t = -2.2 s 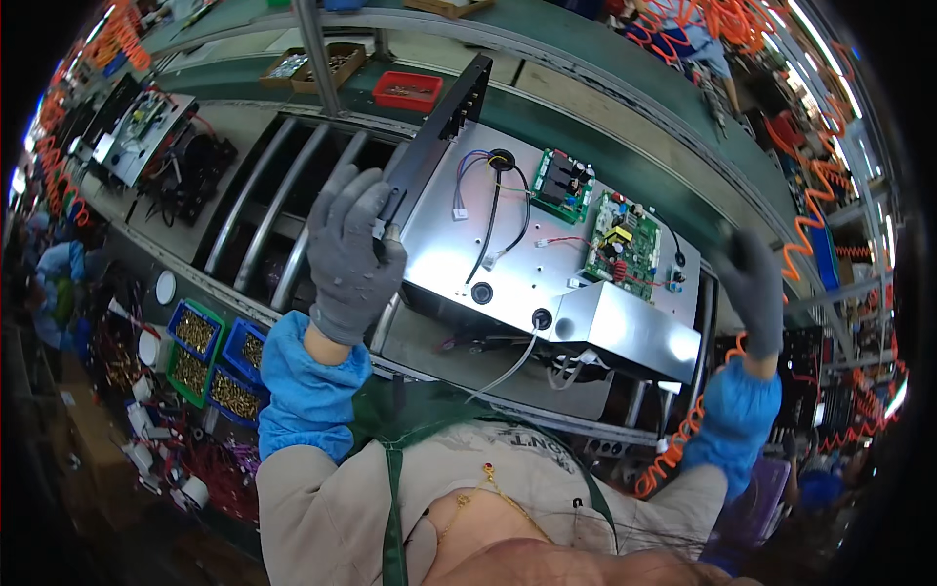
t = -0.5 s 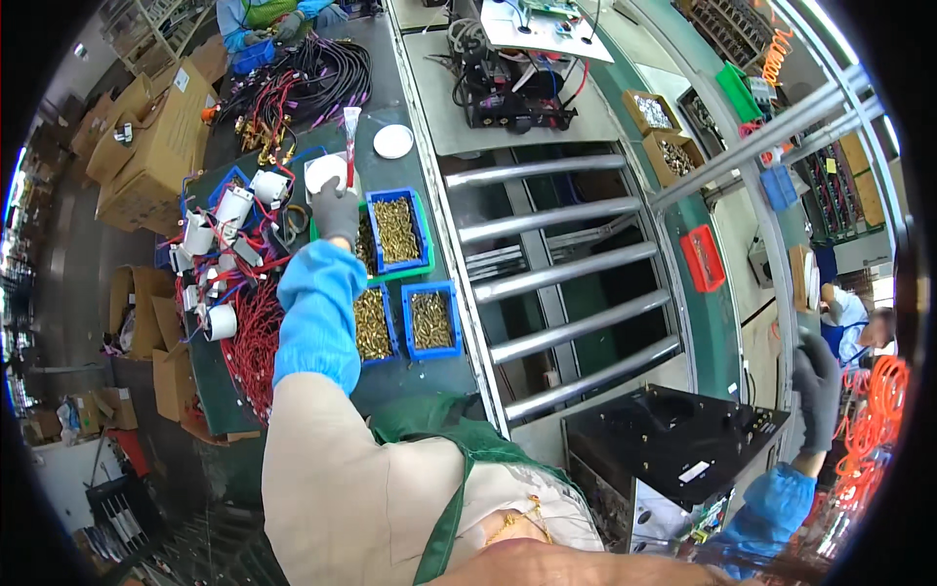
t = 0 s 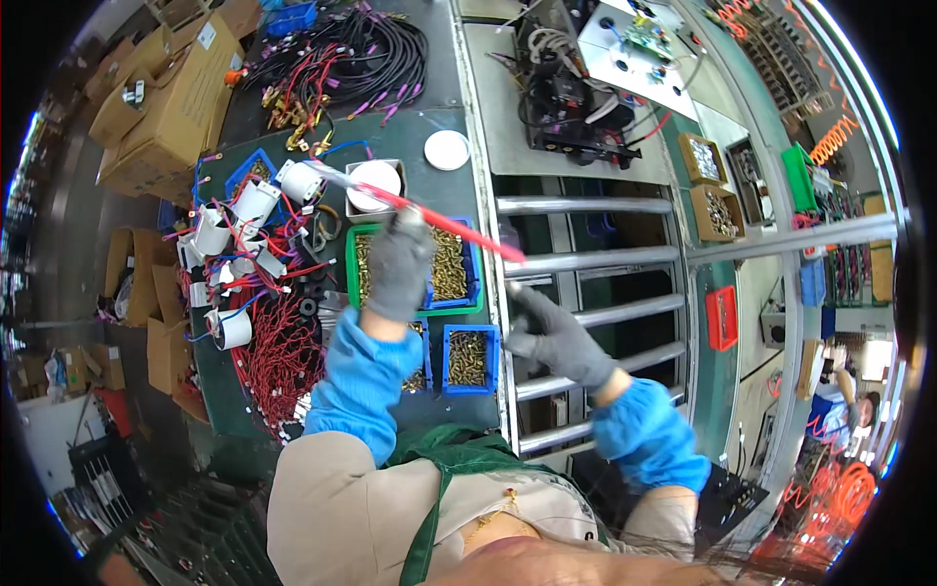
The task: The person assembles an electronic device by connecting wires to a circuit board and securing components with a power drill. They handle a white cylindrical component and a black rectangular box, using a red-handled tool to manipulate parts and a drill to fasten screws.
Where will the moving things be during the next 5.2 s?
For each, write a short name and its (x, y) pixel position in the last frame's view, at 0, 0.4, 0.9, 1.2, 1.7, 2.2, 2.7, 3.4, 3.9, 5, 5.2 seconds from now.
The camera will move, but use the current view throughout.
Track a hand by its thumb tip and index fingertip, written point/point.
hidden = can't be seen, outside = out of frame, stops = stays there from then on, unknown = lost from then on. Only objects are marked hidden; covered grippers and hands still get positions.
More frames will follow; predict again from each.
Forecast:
red-handled brush: (417, 214) (494, 185) (480, 186) (433, 193) (445, 198) (645, 196) outside outside outside outside outside
left hand: (410, 208)/(419, 207) (338, 231)/(338, 223) (358, 235)/(350, 232) (360, 234)/(355, 226) (362, 227)/(358, 213) (396, 265)/(401, 251) (559, 356)/(566, 344) (636, 570)/(654, 567) (676, 577)/(677, 571) (633, 551)/(640, 550) (633, 551)/(642, 551)
right hand: (519, 348)/(516, 294) (538, 200)/(517, 192) (501, 186)/(490, 195) (403, 184)/(408, 192) (453, 187)/(445, 197) (675, 198)/(656, 209) outside outside/(720, 579) outside (708, 566)/(700, 565) (704, 561)/(696, 560)

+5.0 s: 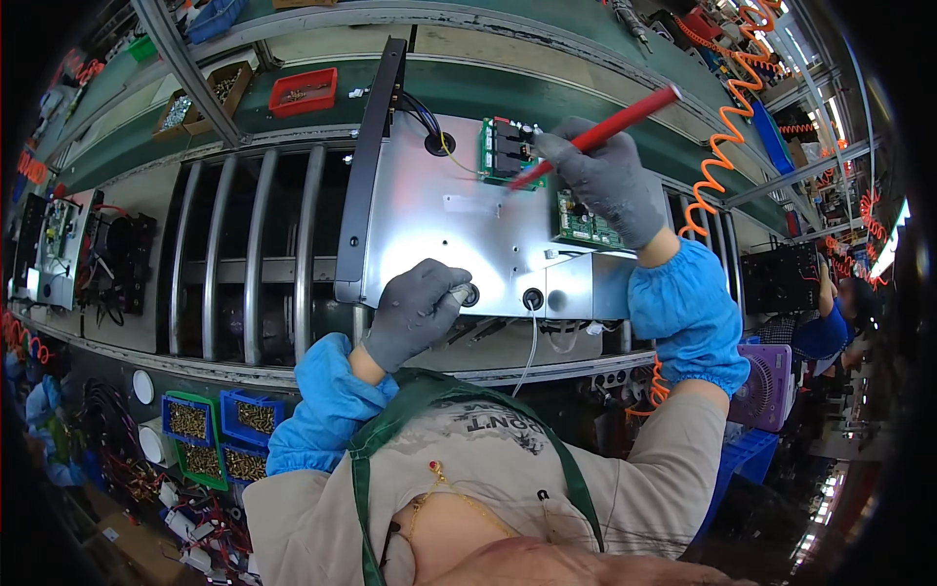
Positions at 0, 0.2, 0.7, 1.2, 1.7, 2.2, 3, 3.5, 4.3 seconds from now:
red-handled brush: (586, 142) (566, 146) (589, 143) (606, 144) (594, 130) (566, 99) (581, 158) (501, 155) (566, 128)
thin transparent insulating sheet: hidden hidden hidden hidden hidden (245, 491) (471, 220) (466, 194) (475, 201)
left hand: (458, 293)/(464, 279) (459, 293)/(464, 277) (457, 293)/(463, 277) (456, 340)/(461, 321) (268, 494)/(259, 496) (242, 499)/(235, 501) (407, 276)/(376, 174) (400, 279)/(392, 252) (515, 265)/(484, 207)
right hand: (537, 144)/(543, 157) (522, 154)/(527, 166) (548, 145)/(552, 160) (644, 136)/(630, 130) (593, 43)/(589, 46) (483, 72)/(482, 50) (527, 249)/(536, 207) (493, 208)/(491, 170) (530, 147)/(549, 111)

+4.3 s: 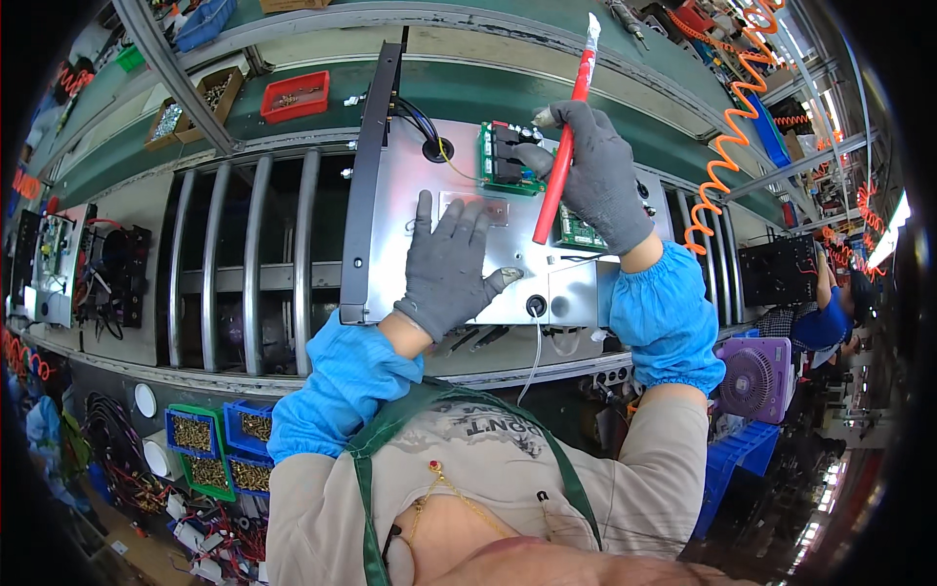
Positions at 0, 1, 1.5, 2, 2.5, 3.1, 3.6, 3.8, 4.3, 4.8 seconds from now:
red-handled brush: (567, 135) (95, 369) (126, 455) (128, 443) (141, 440) (149, 426) (136, 438) (135, 464) (136, 497) (134, 484)
black rectangular module wired to a white capacitor: hidden (213, 544) (218, 572) outside (188, 474) (182, 466) (197, 495) (206, 498) (209, 493) (206, 491)
left hand: (516, 274)/(483, 215) (226, 524)/(214, 525) (227, 573)/(222, 578) outside (204, 484)/(188, 477) (196, 475)/(186, 468) (207, 490)/(198, 487) (219, 496)/(203, 492) stops
right hand: (530, 154)/(549, 117) (157, 353)/(136, 357) (150, 430)/(138, 427) (132, 440)/(139, 437) (144, 434)/(155, 435) (151, 415)/(157, 421) (134, 398)/(140, 412) (133, 435)/(145, 441) (149, 484)/(158, 485) (149, 472)/(152, 469)

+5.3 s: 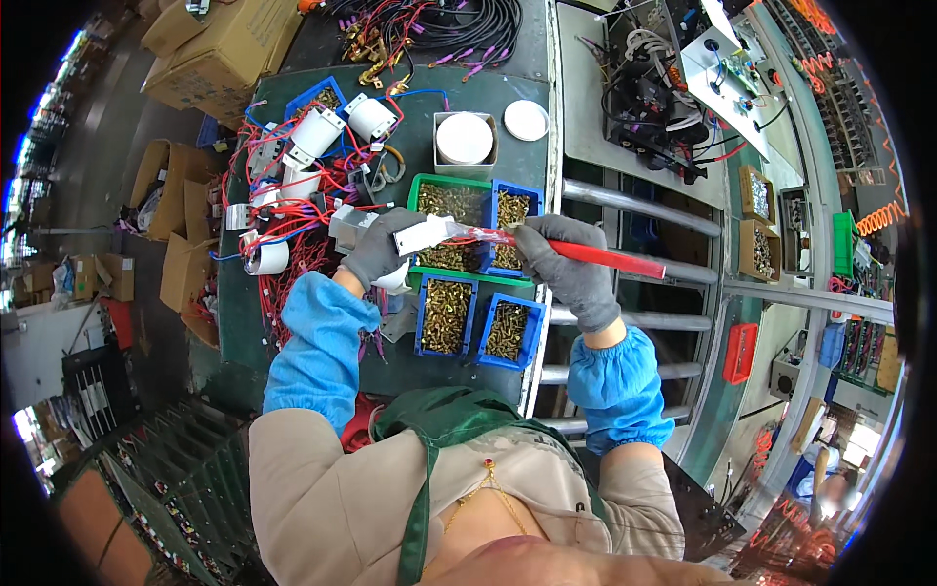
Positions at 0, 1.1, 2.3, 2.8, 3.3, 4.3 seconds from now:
red-handled brush: (549, 246) (542, 287) (588, 194) (513, 138) stops
black rectangular module wired to a white capacitor: (425, 234) (433, 249) (426, 250) (425, 255) (420, 267) (355, 287)
left hand: (423, 245)/(428, 225) (432, 262)/(434, 236) (424, 257)/(432, 239) (424, 261)/(433, 241) (400, 270)/(400, 226) (369, 259)/(379, 249)
right hand: (521, 236)/(517, 238) (494, 272)/(500, 269) (567, 203)/(572, 183) (501, 170)/(495, 166) (498, 327)/(502, 316) (502, 316)/(502, 315)

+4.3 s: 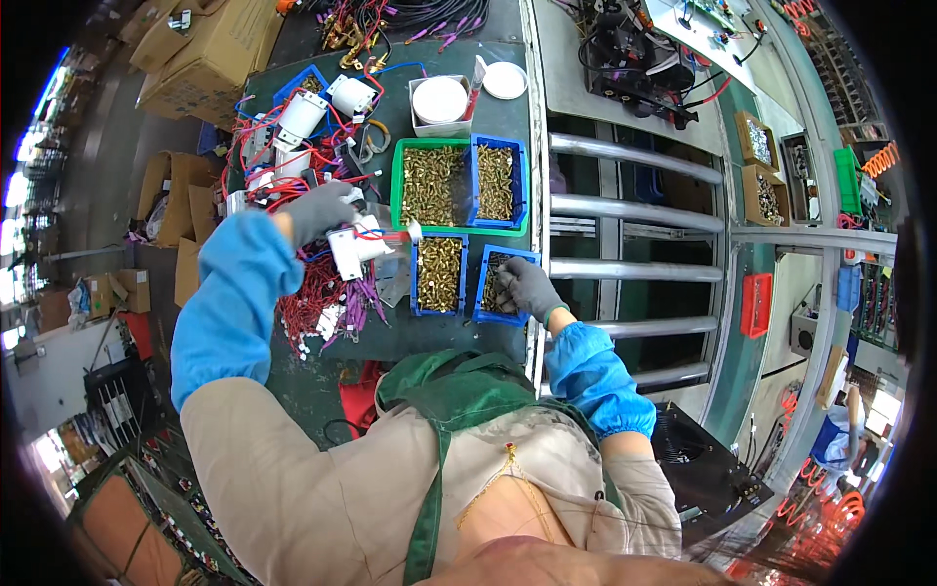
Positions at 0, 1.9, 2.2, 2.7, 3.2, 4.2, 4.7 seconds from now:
black rectangular module wired to a white capacitor: (347, 252) (791, 552) (740, 558) (704, 531) (707, 523) stops
right hand: (499, 273)/(500, 272) outside outside (680, 554)/(686, 546) (722, 557)/(730, 547) (696, 547)/(688, 538) (651, 552)/(655, 543)

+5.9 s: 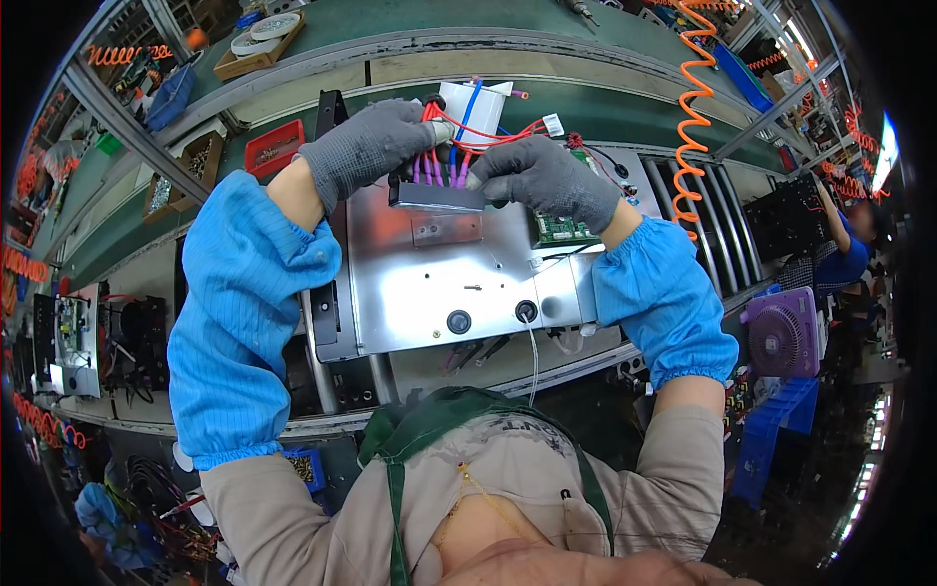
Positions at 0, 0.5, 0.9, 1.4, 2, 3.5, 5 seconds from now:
black rectangular module wired to a white capacitor: (439, 192) (441, 192) (442, 193) (445, 201) (458, 197) (435, 212) (448, 210)
small brass screw: (473, 287) (473, 287) (473, 287) (431, 240) (388, 190) hidden hidden
left hand: (451, 133)/(441, 151) (445, 132)/(436, 146) (450, 137)/(439, 147) (461, 142)/(434, 159) (452, 147)/(448, 148) (450, 146)/(428, 162) (456, 163)/(441, 166)
right hand: (488, 200)/(474, 184) (489, 192)/(478, 169) (530, 150)/(518, 137) (468, 343)/(460, 304) (445, 167)/(420, 162) (546, 331)/(541, 298) (813, 421)/(849, 378)

